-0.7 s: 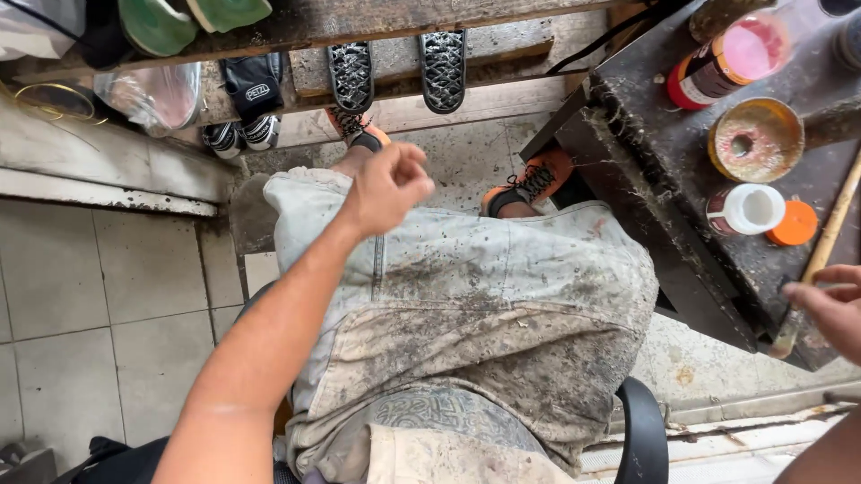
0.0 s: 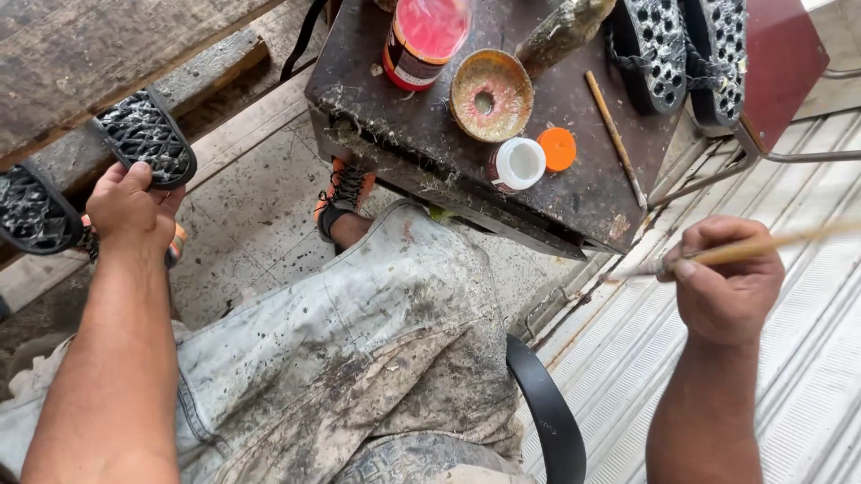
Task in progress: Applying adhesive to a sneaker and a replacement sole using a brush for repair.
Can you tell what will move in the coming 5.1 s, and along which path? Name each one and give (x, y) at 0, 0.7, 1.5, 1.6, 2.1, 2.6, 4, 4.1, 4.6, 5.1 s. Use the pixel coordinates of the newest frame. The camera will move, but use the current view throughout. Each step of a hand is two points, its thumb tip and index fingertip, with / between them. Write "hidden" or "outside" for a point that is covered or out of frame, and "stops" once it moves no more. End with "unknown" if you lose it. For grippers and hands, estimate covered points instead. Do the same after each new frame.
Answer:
black lattice rubber sole: (144, 137) (337, 439) outside (403, 483) outside (385, 460) (391, 462) (392, 463) (392, 461) (400, 452)
long wooden-handled glue brush: (767, 245) (764, 184) (730, 167) (687, 172) (662, 304) (571, 411) (597, 460) (594, 464) (589, 437) (580, 379)
left hand: (147, 168)/(140, 153) outside/(266, 447) (366, 438)/(387, 441) (372, 424)/(387, 429) (373, 414)/(409, 388) (371, 393)/(414, 383) (373, 392)/(429, 398) (373, 393)/(428, 398) (377, 396)/(425, 392) (386, 398)/(420, 380)
right hand: (677, 264)/(703, 235) (587, 190)/(591, 177) (607, 168)/(623, 152) (603, 168)/(620, 151) (670, 332)/(658, 311) (443, 403)/(448, 398) (446, 373)/(448, 384) (435, 391)/(435, 406) (447, 400)/(444, 410) (451, 390)/(458, 396)

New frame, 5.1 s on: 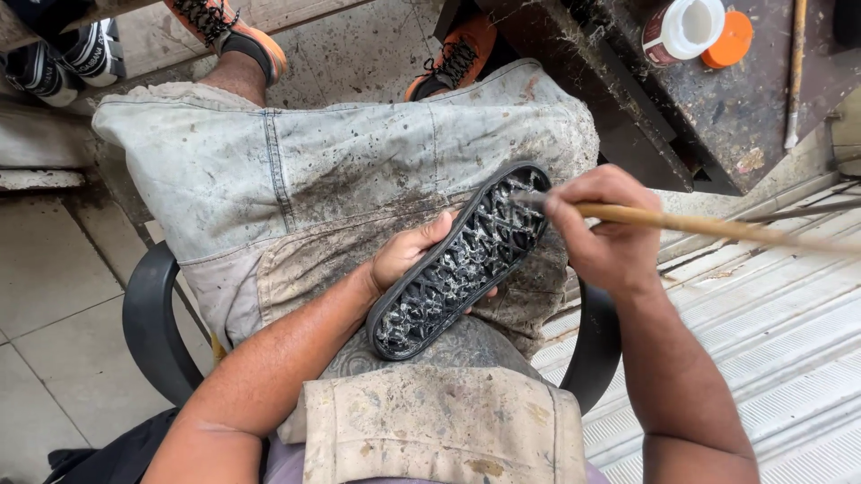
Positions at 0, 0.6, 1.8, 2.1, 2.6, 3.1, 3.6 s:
black lattice rubber sole: (459, 261) (457, 263) (475, 259) (474, 260) (481, 247) stops
long wooden-handled glue brush: (693, 225) (686, 315) outside outside (761, 236) (656, 302) (679, 297)
left hand: (451, 227)/(486, 229) (451, 227)/(485, 226) (411, 227)/(487, 218) (408, 227)/(490, 215) (422, 217)/(484, 200) (419, 209)/(478, 200) (421, 207)/(480, 199)
right hand: (535, 213)/(542, 219) (535, 218)/(536, 225) (747, 11)/outside (794, 19)/(819, 3) (708, 210)/(671, 210) (519, 256)/(538, 245) (547, 213)/(556, 209)

